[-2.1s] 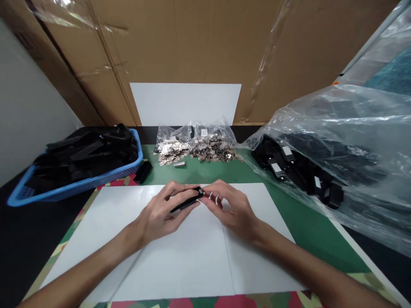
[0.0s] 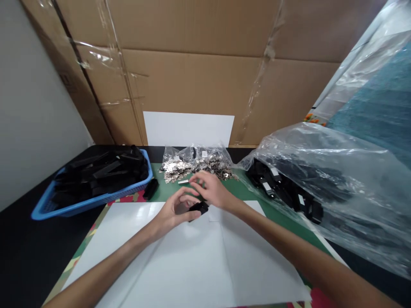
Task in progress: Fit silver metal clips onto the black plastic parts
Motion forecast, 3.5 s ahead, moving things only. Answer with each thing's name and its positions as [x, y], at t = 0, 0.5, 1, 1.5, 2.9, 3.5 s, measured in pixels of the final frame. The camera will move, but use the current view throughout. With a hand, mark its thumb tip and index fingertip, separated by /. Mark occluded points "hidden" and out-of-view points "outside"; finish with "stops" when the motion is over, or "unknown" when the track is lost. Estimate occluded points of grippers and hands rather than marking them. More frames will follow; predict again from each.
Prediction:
black plastic part: [198, 209] [200, 229] [201, 231] [194, 213] [199, 208] [201, 217]
small silver metal clip: hidden hidden [174, 173] hidden [210, 207] [212, 216]
left hand: [199, 213]/[196, 197] [205, 228]/[201, 212] [206, 233]/[203, 211] [197, 201]/[196, 208] [202, 213]/[204, 205] [203, 223]/[208, 214]
right hand: [192, 184]/[190, 186] [173, 181]/[175, 178] [175, 172]/[175, 175] [215, 196]/[216, 198] [215, 205]/[211, 204] [212, 213]/[216, 203]

